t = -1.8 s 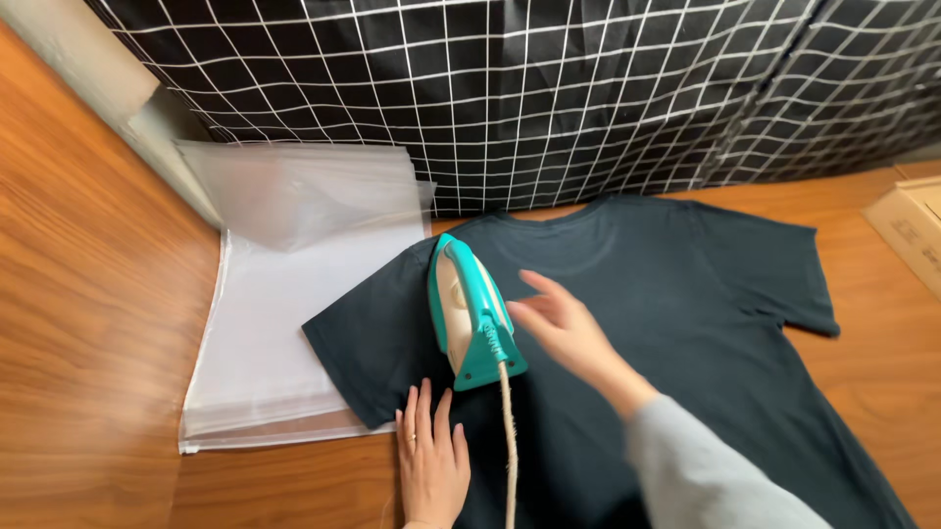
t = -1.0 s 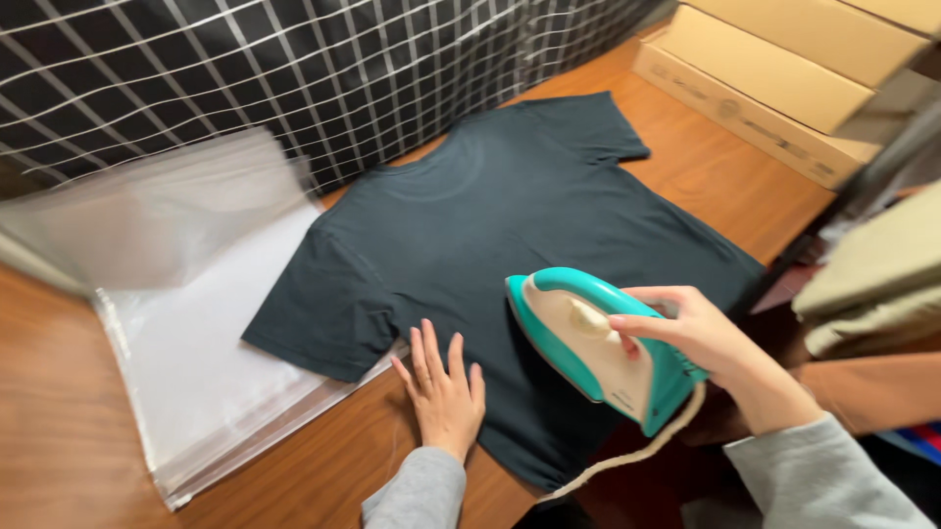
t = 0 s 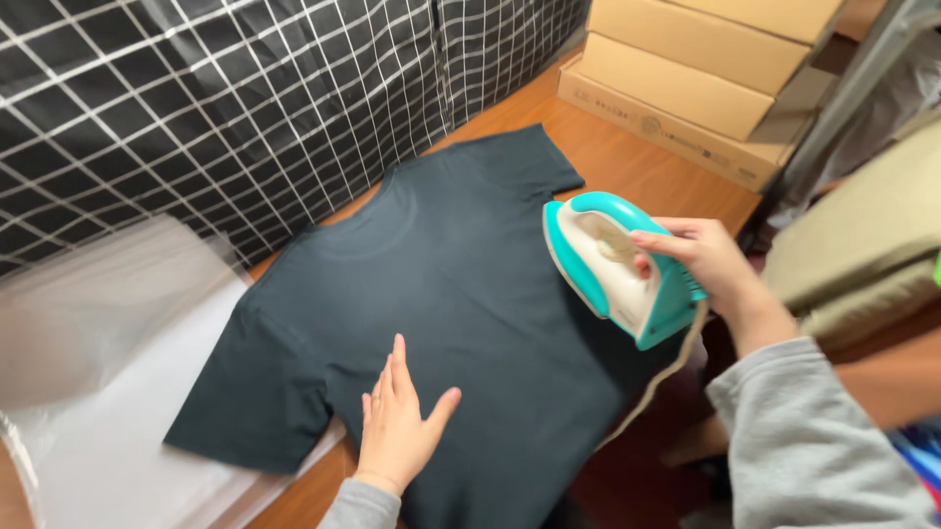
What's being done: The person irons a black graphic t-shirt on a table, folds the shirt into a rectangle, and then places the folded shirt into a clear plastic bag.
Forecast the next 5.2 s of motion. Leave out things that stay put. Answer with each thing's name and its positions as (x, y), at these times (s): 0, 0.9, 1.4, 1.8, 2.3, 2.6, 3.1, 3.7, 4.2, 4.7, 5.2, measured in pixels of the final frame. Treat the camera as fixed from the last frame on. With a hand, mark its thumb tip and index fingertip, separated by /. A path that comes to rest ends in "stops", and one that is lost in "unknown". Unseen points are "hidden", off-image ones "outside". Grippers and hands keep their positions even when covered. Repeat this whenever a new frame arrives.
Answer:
teal and white iron: (620, 267) (516, 164) (583, 140) (544, 148) (551, 152) (528, 156) (502, 204) (453, 319) (408, 408) (474, 339) (599, 243)
left hand: (455, 391)/(396, 340) (392, 289)/(369, 274) (390, 295)/(368, 280) (454, 187)/(437, 181) (573, 120)/(570, 138) (543, 130)/(545, 142) (524, 183)/(523, 190) (399, 347)/(405, 343) (374, 436)/(348, 401) (365, 433)/(345, 407) (365, 432)/(344, 405)
right hand: (632, 240)/(624, 239) (521, 145)/(531, 158) (588, 124)/(586, 131) (546, 131)/(551, 124) (574, 119)/(559, 129) (569, 152)/(563, 164) (545, 160)/(544, 173) (441, 310)/(468, 323) (388, 396)/(419, 404) (463, 310)/(475, 326) (589, 208)/(605, 226)

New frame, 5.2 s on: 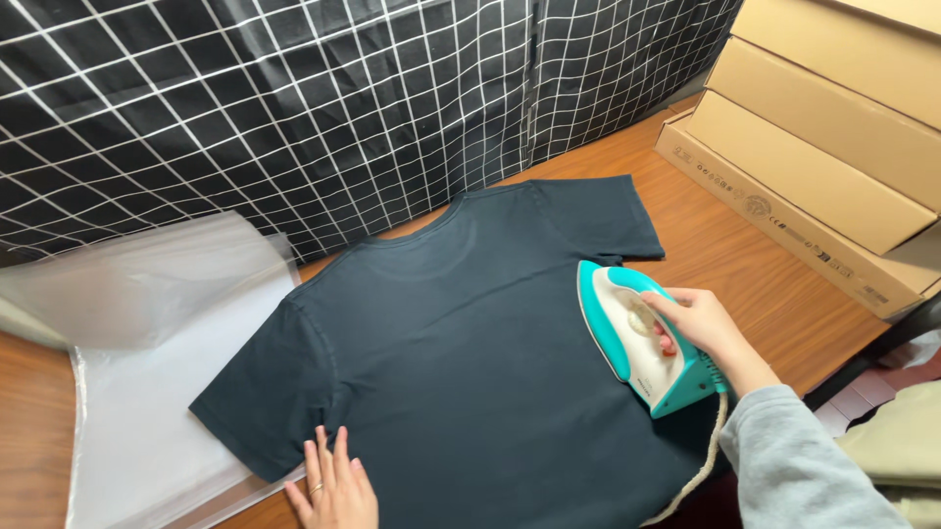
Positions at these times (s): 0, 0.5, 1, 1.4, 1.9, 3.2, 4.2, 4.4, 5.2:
teal and white iron: (644, 338) (641, 344) (633, 340) (583, 363) (439, 466) outside (735, 422) (729, 421) (649, 452)
left hand: (351, 461)/(338, 429) (527, 361)/(511, 342) (672, 303)/(677, 319) (613, 327)/(613, 348) (438, 441)/(444, 468) outside outside (510, 491)/(496, 468) (705, 435)/(699, 446)
right hand: (643, 294)/(656, 320) (687, 335)/(674, 333) (684, 350)/(672, 343) (690, 342)/(675, 340) (687, 340)/(678, 337) outside/(424, 525) (761, 396)/(750, 356) (757, 395)/(746, 365) (726, 390)/(722, 381)

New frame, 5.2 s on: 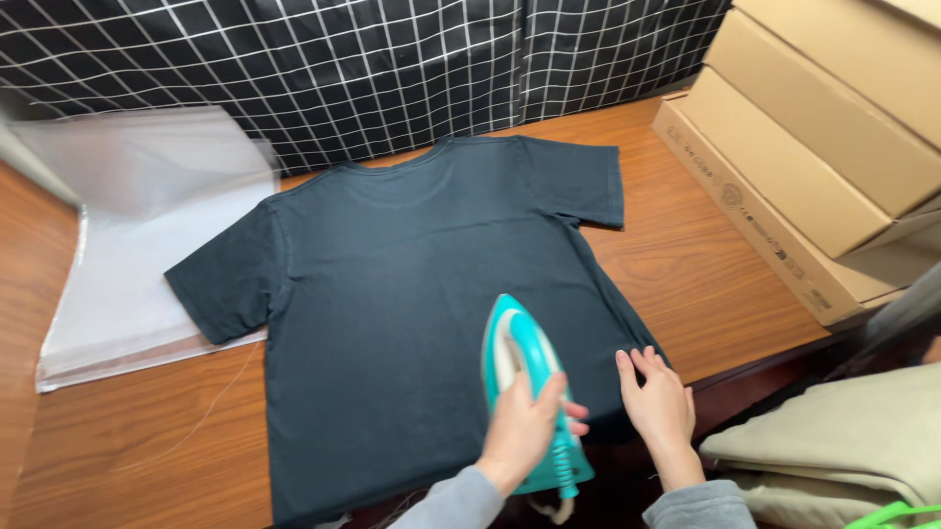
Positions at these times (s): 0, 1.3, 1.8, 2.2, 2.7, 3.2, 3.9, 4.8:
teal and white iron: (529, 394) (171, 395) (97, 389) (85, 425) (60, 467) stops
black graphic t-shirt: (434, 309) (434, 309) (434, 309) (434, 309) (434, 309) (446, 284) (452, 264) (440, 279)
left hand: (560, 374)/(558, 387) (132, 439)/(124, 448) (57, 457)/(43, 469) (52, 487)/(45, 489) (272, 429)/(256, 397) (369, 333)/(354, 298) (374, 262)/(361, 238) (145, 483)/(128, 459)
right hand: (620, 356)/(629, 353) (435, 388)/(447, 350) (441, 385)/(454, 353) (436, 384)/(451, 353) (542, 334)/(557, 304) (551, 273)/(560, 247) (533, 209)/(546, 191) (521, 344)/(534, 325)

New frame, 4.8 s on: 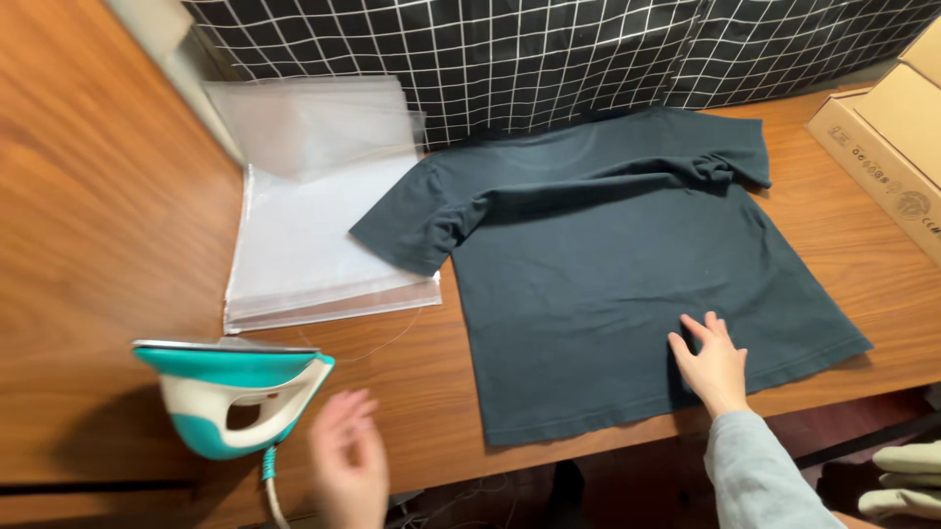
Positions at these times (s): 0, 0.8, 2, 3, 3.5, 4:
teal and white iron: (235, 394) (323, 387) (604, 358) (830, 325) (825, 325) (748, 335)
left hand: (363, 421)/(348, 398) (309, 380)/(268, 362) (472, 362)/(481, 330) (539, 354)/(520, 327) (892, 317)/(854, 319) (802, 324)/(797, 339)
right hand: (673, 336)/(681, 319) (543, 368)/(536, 362) (612, 345)/(603, 308) (912, 289)/(870, 297) (874, 354)/(840, 370) (849, 353)/(839, 346)

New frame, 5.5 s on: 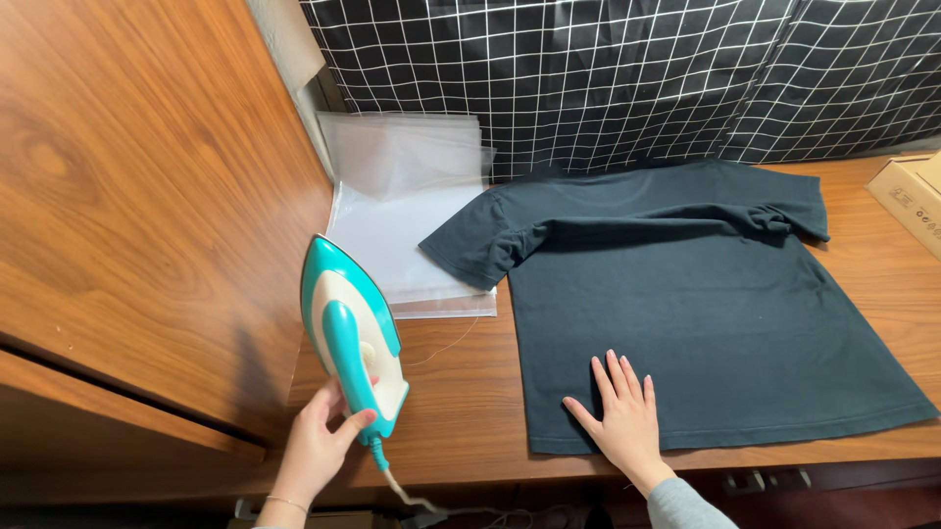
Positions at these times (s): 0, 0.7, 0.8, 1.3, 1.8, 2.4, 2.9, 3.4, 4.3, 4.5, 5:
teal and white iron: (353, 335) (312, 357) (309, 356) (316, 356) stops
black graphic t-shirt: (669, 301) (686, 299) (688, 296) (719, 292) (760, 312) (817, 316) (778, 378) (786, 442) outside outside outside
left hand: (374, 413)/(367, 374) (338, 419)/(322, 398) (342, 418)/(298, 412) (491, 349)/(476, 330) (541, 296)/(510, 278) (637, 384)/(645, 366) (630, 410)/(654, 390) (590, 364)/(627, 356) (481, 490)/(489, 488) (442, 489)/(428, 484) (374, 425)/(362, 415)
right hand: (569, 404)/(597, 360) (615, 393)/(624, 362) (644, 388)/(651, 360) (825, 412)/(825, 395) (928, 452)/(917, 434) (674, 368)/(676, 353) outside/(705, 512) outside outside outside outside

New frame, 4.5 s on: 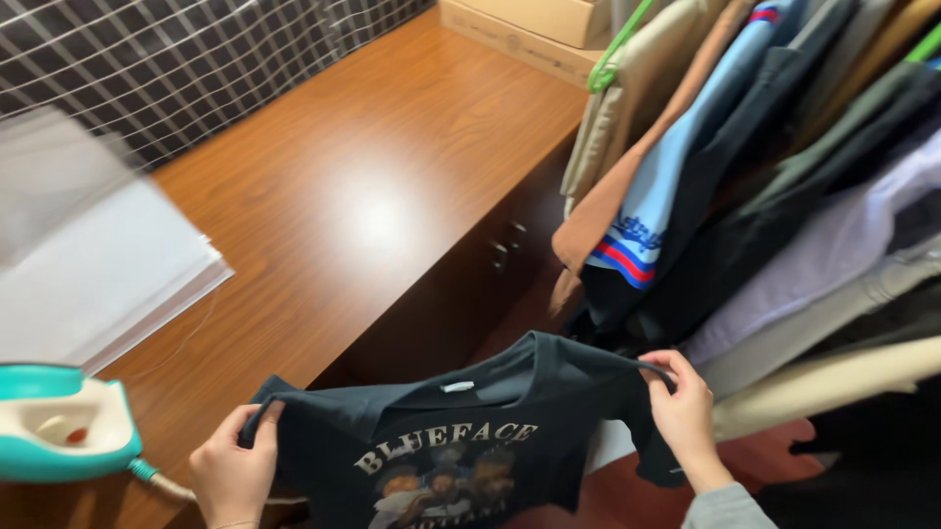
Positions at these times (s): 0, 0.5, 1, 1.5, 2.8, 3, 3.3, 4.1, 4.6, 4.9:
black graphic t-shirt: (456, 456) (362, 395) (348, 277) (338, 173) (347, 184) (347, 182) (357, 193) (380, 190) (410, 236) (384, 209)
left hand: (276, 406)/(266, 416) (144, 401)/(125, 405) (143, 266)/(128, 280) (138, 158)/(127, 177) (134, 275)/(132, 290) (128, 286)/(130, 294) (178, 273)/(179, 292) (254, 182)/(251, 181) (277, 201)/(244, 192) (307, 217)/(278, 202)
right hand: (648, 371)/(642, 364) (562, 206)/(555, 201) (547, 68)/(543, 64) outside (451, 112)/(453, 102) (469, 67)/(473, 66) (463, 80)/(493, 81) (480, 98)/(506, 105) (495, 78)/(502, 76) (448, 57)/(457, 45)

